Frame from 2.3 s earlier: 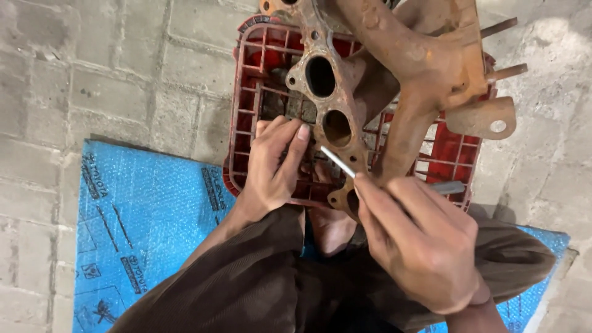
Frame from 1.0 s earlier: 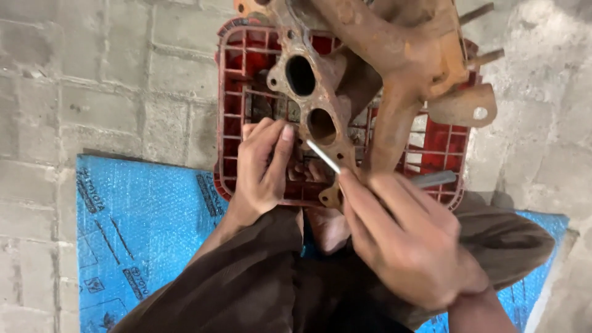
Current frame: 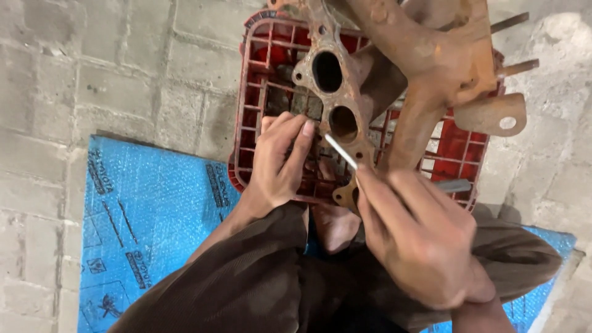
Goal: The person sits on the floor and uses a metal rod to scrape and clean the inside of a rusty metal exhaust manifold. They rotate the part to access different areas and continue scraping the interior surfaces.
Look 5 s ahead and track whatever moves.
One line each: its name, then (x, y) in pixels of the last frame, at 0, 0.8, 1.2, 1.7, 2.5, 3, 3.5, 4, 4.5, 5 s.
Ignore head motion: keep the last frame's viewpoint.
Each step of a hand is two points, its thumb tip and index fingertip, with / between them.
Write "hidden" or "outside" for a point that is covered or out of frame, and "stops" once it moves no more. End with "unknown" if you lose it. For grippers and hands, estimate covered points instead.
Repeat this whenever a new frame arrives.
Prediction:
thin metal rod with wire brush tip: (360, 170) (351, 169) (351, 175) (350, 170) (344, 169) (348, 169) (350, 168) (442, 134) (490, 147) (488, 156)
left hand: (311, 126)/(301, 153) (268, 117)/(318, 125) (268, 117)/(318, 125) (269, 117)/(317, 125) (267, 119)/(316, 125) (267, 119)/(315, 125) (270, 117)/(315, 122) (319, 130)/(320, 129) (327, 135)/(315, 137) (321, 124)/(321, 138)
right hand: (363, 182)/(357, 168) (355, 180)/(348, 168) (351, 184)/(350, 174) (352, 176)/(348, 170) (342, 180)/(342, 168) (348, 177)/(345, 169) (347, 180)/(349, 169) (449, 152)/(478, 123) (489, 165)/(502, 158) (486, 177)/(508, 171)

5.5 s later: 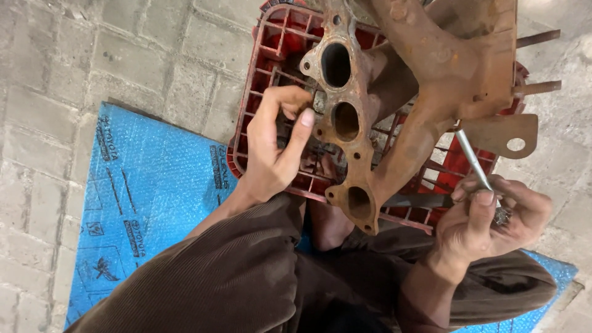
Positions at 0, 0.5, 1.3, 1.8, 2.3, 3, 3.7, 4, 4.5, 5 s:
thin metal rod with wire brush tip: (481, 173) (454, 175) (428, 190) (423, 186) (411, 178) (470, 189) (456, 170) (449, 173) (468, 181) (458, 173)
left hand: (307, 113)/(309, 101) (322, 126)/(315, 113) (329, 128)/(323, 131) stops
right hand: (488, 193)/(504, 193) (459, 191)/(477, 188) (462, 195)/(440, 191) (439, 199)/(443, 190) (405, 198)/(419, 179) (450, 184)/(451, 172) (430, 160)/(418, 145) (422, 159)/(408, 152) (443, 163)/(424, 158) (428, 157)/(421, 146)

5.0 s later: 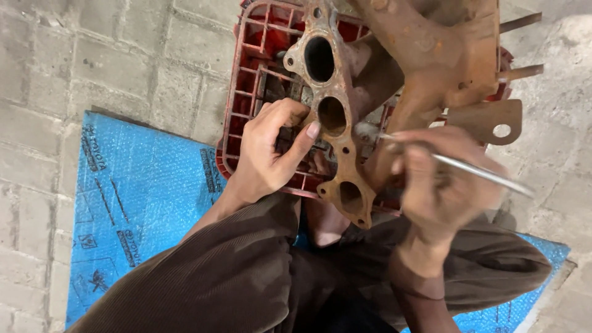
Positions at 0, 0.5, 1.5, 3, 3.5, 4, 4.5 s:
right hand: (416, 146)/(408, 135) (407, 145)/(394, 141) (419, 152)/(409, 138) (416, 146)/(405, 147) (420, 155)/(410, 142) (401, 140)/(389, 137) (402, 142)/(391, 141)

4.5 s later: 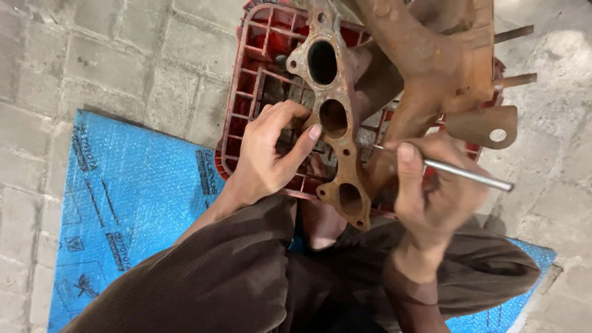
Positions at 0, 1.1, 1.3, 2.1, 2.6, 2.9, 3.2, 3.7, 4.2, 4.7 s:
thin metal rod with wire brush tip: (435, 165) (426, 177) (427, 175) (433, 173) (443, 158) (430, 147) (417, 149) (455, 129) (420, 176) (453, 113)
rusty exhaust manifold: (388, 78) (387, 78) (388, 78) (387, 75) (380, 75) (377, 80) (374, 82) (372, 91) (378, 87) (377, 75)
left hand: (316, 127)/(310, 129) (316, 128)/(308, 129) (316, 127)/(310, 129) (318, 128)/(312, 124) (317, 134)/(311, 123) (314, 140)/(310, 131) (313, 139)/(307, 141) (311, 150)/(311, 117) (85, 203)/(138, 181) (336, 254)/(380, 217)
right hand: (404, 146)/(392, 145) (393, 157)/(383, 149) (392, 156)/(383, 148) (407, 152)/(392, 148) (443, 153)/(398, 151) (438, 137)/(398, 145) (417, 134)/(385, 152) (398, 129)/(398, 143) (398, 186)/(382, 156) (410, 151)/(425, 97)

